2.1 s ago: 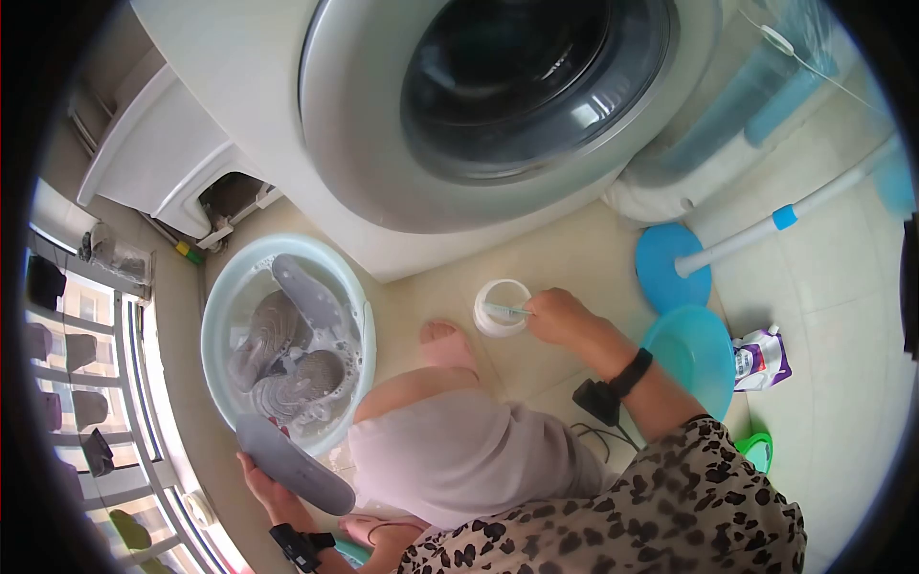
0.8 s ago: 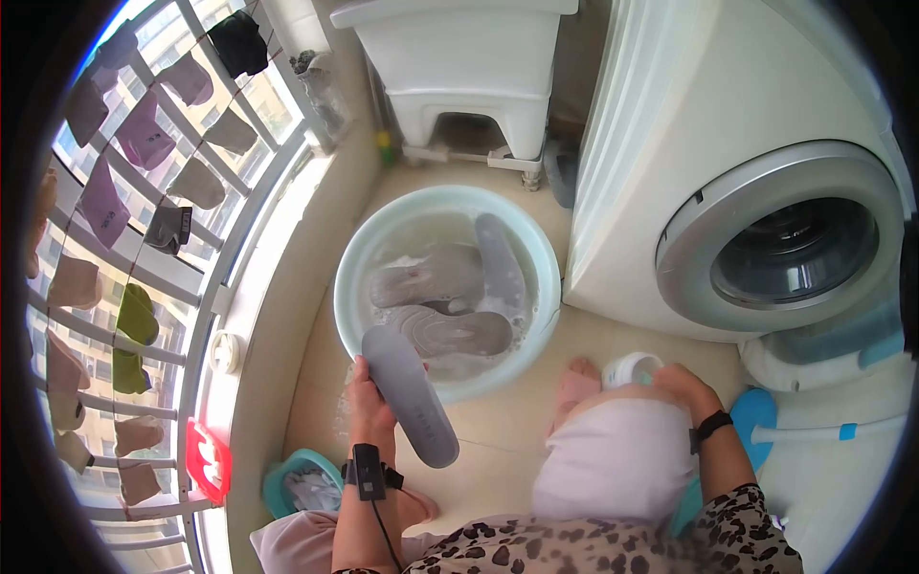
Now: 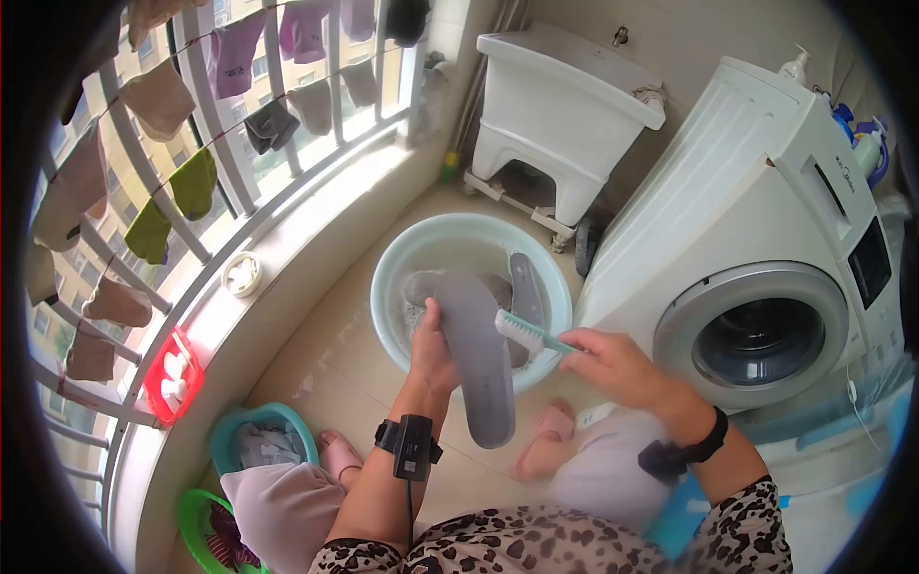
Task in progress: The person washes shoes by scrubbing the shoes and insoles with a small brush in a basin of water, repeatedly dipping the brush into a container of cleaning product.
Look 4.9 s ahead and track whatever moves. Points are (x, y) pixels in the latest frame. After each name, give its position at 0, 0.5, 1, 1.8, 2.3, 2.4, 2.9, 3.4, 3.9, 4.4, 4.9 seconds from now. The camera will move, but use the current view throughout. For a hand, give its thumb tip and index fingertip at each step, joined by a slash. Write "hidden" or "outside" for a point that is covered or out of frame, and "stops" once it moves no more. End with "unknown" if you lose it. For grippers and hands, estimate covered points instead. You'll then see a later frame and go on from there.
small teal scrub brush: (534, 336) (482, 303) (455, 356) (469, 309) (467, 320) (455, 347) (490, 301) (461, 332) (446, 348) (482, 300) (469, 310)
gray insole: (480, 359) (494, 370) (453, 364) (478, 375) (470, 369) (451, 363) (469, 343) (446, 345) (449, 347) (477, 357) (464, 331)
left hand: (428, 299)/(475, 292) (440, 315)/(473, 312) (420, 317)/(448, 314) (439, 320)/(468, 319) (425, 321)/(450, 316) (410, 318)/(434, 314) (445, 312)/(476, 310) (418, 311)/(450, 306) (428, 321)/(465, 316) (453, 317)/(483, 317) (442, 319)/(468, 313)
right hand: (570, 362)/(557, 336) (500, 340)/(492, 313) (478, 390)/(467, 361) (488, 347)/(480, 320) (482, 361)/(474, 334) (481, 378)/(471, 351) (487, 322)/(492, 292) (476, 357)/(476, 340) (466, 378)/(466, 351) (493, 328)/(494, 308) (482, 337)/(488, 322)

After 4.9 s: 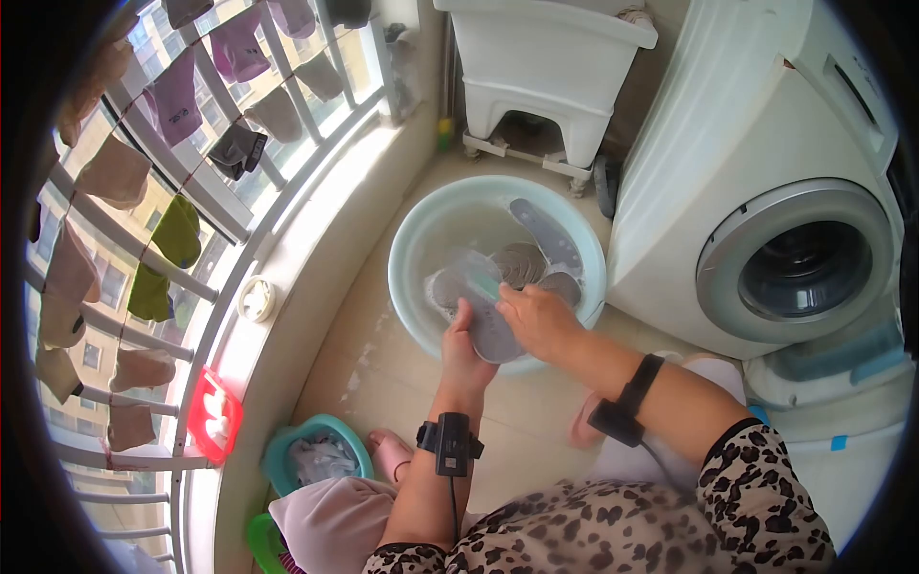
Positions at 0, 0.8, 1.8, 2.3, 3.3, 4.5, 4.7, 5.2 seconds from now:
small teal scrub brush: (485, 286) (472, 345) (469, 338) (495, 281) (573, 252) (530, 242) (542, 239) (574, 172)
gray insole: (485, 309) (454, 291) (473, 358) (504, 361) (458, 262) hidden hidden hidden
gray insole: (546, 237) (546, 237) (546, 237) (546, 237) (546, 237) (546, 258) (546, 262) (569, 223)
gray sneaker: (511, 265) (511, 265) (511, 265) (511, 265) (511, 265) (504, 264) (490, 247) (468, 277)
left hand: (459, 301)/(487, 288) (430, 301)/(459, 288) (441, 301)/(482, 294) (455, 302)/(500, 295) (488, 275)/(465, 264) (485, 296)/(471, 308) (477, 283)/(465, 284) (465, 260)/(458, 265)
right hand: (505, 313)/(509, 294) (502, 361)/(502, 345) (497, 347)/(499, 326) (509, 307)/(515, 282) (590, 261)/(586, 256) (539, 282)/(544, 280) (555, 255)/(559, 251) (611, 188)/(602, 190)

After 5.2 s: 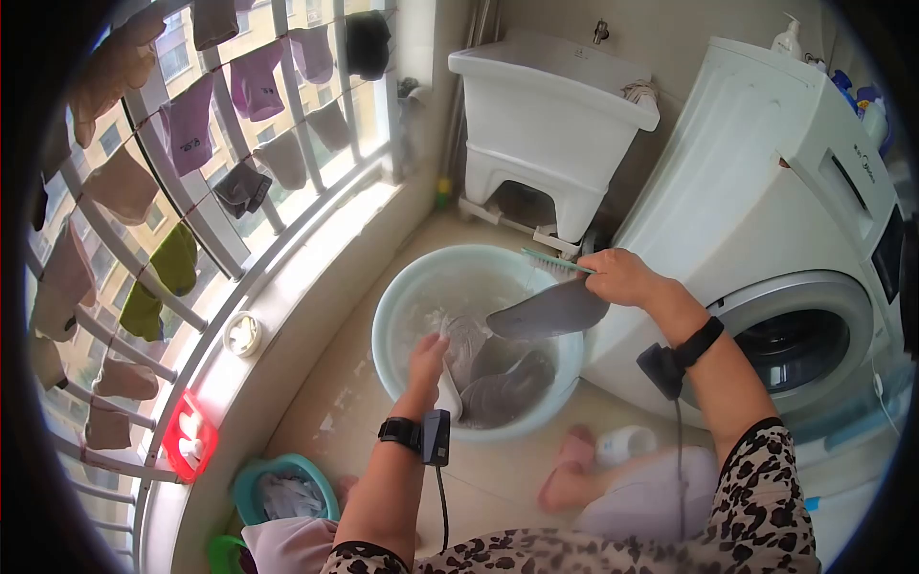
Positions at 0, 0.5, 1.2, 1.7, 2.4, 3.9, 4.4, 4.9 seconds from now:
small teal scrub brush: (560, 263) (518, 264) (490, 388) (463, 420) (477, 386) (494, 355) (552, 326) (593, 339)
gray insole: (550, 311) (522, 371) (484, 378) (462, 374) (478, 429) (493, 412) (446, 338) (443, 328)
left hand: (448, 334)/(440, 335) (488, 364)/(532, 362) (461, 376)/(491, 368) (435, 374)/(467, 368) (454, 371)/(492, 372) (448, 365)/(478, 359) (446, 312)/(441, 295) (451, 362)/(440, 328)
right hand: (593, 281)/(585, 281) (547, 290)/(541, 277) (507, 413)/(496, 392) (490, 448)/(476, 426) (497, 413)/(493, 383) (506, 384)/(504, 360) (568, 352)/(561, 329) (611, 362)/(602, 345)

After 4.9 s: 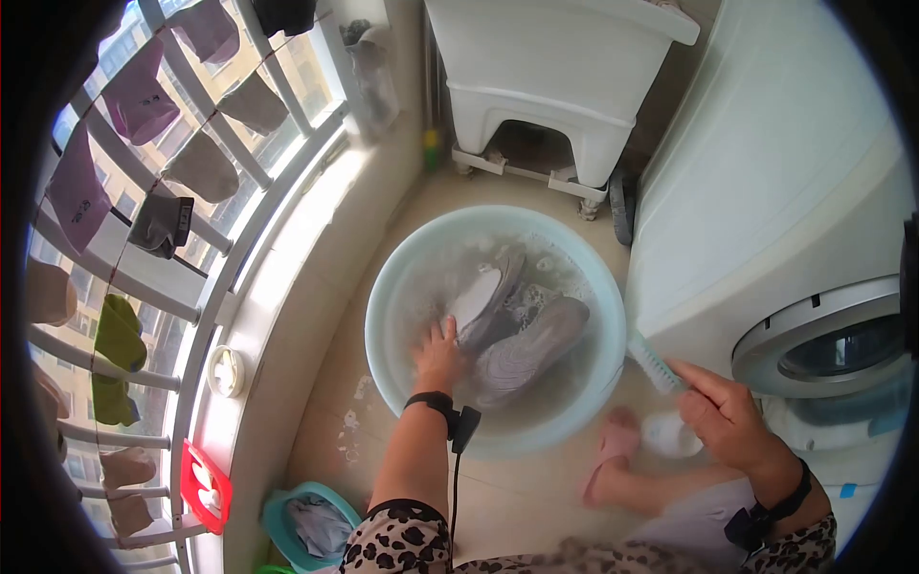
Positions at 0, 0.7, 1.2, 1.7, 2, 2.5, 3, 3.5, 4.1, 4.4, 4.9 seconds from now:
small teal scrub brush: (658, 366) (662, 372) (657, 366) (672, 372) (673, 371) (663, 373) (652, 378) (672, 356) (600, 360) (541, 344) (556, 311)
gray insole: (445, 345) (443, 318) (440, 321) hidden hidden hidden hidden hidden hidden hidden hidden
gray sneaker: (484, 297) (484, 297) (484, 297) (531, 291) (520, 299) (475, 318) (489, 326) (501, 335) (443, 375) (448, 405) (474, 401)
left hand: (467, 359)/(448, 319) (421, 326)/(400, 319) (459, 392)/(460, 369) (534, 347)/(518, 309) (522, 358)/(501, 311) (422, 340)/(455, 327) (499, 388)/(477, 340) (476, 349)/(479, 343) (434, 385)/(472, 361) (452, 395)/(491, 376) (478, 397)/(519, 386)
right hand: (683, 404)/(669, 372) (694, 410)/(675, 368) (686, 402)/(670, 360) (701, 400)/(683, 362) (702, 401)/(686, 361) (699, 412)/(679, 370) (689, 413)/(670, 375) (698, 394)/(681, 361) (590, 404)/(593, 398) (526, 405)/(540, 366) (542, 346)/(550, 371)

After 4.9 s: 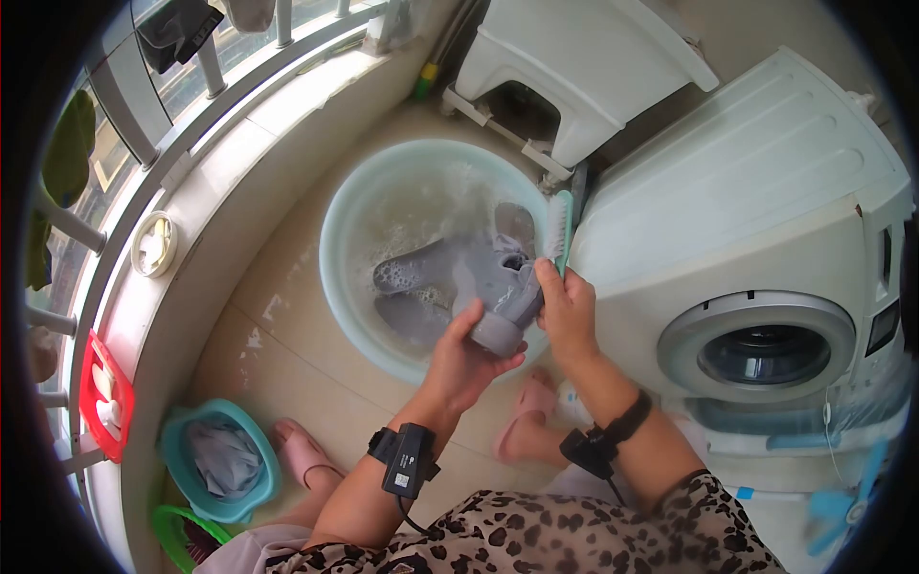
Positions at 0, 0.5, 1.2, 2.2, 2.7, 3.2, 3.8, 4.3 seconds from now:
small teal scrub brush: (560, 237) (468, 296) (432, 290) (501, 253) (545, 232) (624, 226) (531, 216) (449, 250)
gray sneaker: (495, 290) (391, 272) (452, 238) (447, 247) (444, 231) (503, 234) stops
gray sneaker: (514, 230) (514, 230) (514, 230) (514, 230) (529, 199) (598, 192) (592, 201) (481, 213)
left hand: (475, 298)/(505, 300) (376, 293)/(419, 287) (418, 299)/(415, 301) (379, 282)/(382, 274) (400, 271)/(396, 250) (501, 277)/(492, 244) (478, 280)/(477, 284) (413, 257)/(435, 256)
right hand: (542, 263)/(537, 292) (459, 314)/(461, 319) (457, 304)/(449, 284) (500, 277)/(527, 238) (538, 262)/(537, 257) (619, 266)/(611, 264) (536, 256)/(524, 254) (471, 277)/(457, 252)

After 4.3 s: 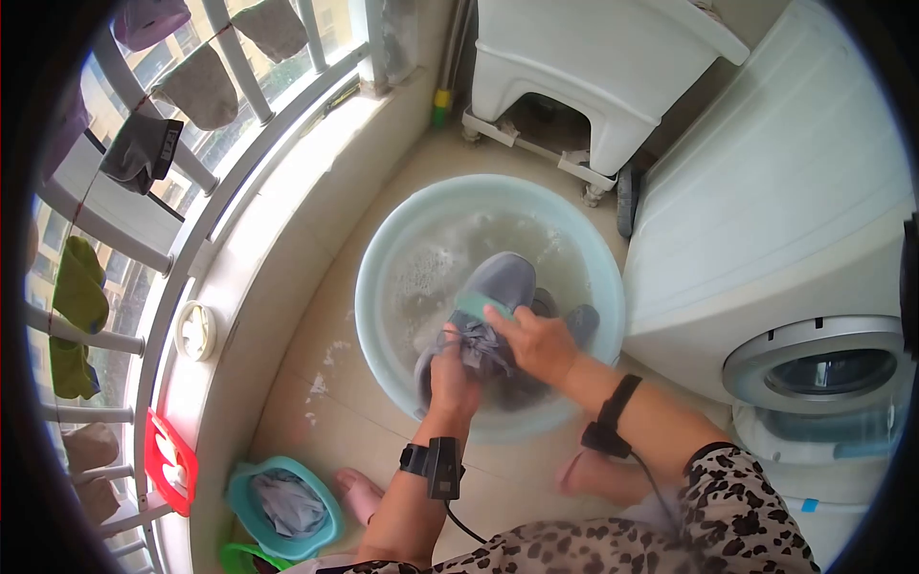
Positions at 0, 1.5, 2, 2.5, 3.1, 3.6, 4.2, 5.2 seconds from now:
small teal scrub brush: (484, 309) (485, 282) (466, 345) (480, 345) (456, 285) (501, 327) (514, 316) (468, 325)
gray sneaker: (481, 319) (457, 288) (465, 319) (466, 333) (473, 333) (472, 306) (416, 305) (440, 333)
left hand: (446, 322)/(471, 315) (462, 311)/(450, 313) (455, 354)/(455, 350) (462, 362)/(457, 357) (468, 356)/(467, 362) (485, 334)/(491, 346) (395, 318)/(401, 308) (404, 339)/(421, 333)
right hand: (511, 334)/(493, 310) (497, 302)/(490, 282) (490, 371)/(474, 351) (507, 369)/(490, 347) (478, 305)/(464, 286) (524, 361)/(510, 332) (524, 341)/(520, 324) (500, 345)/(492, 324)

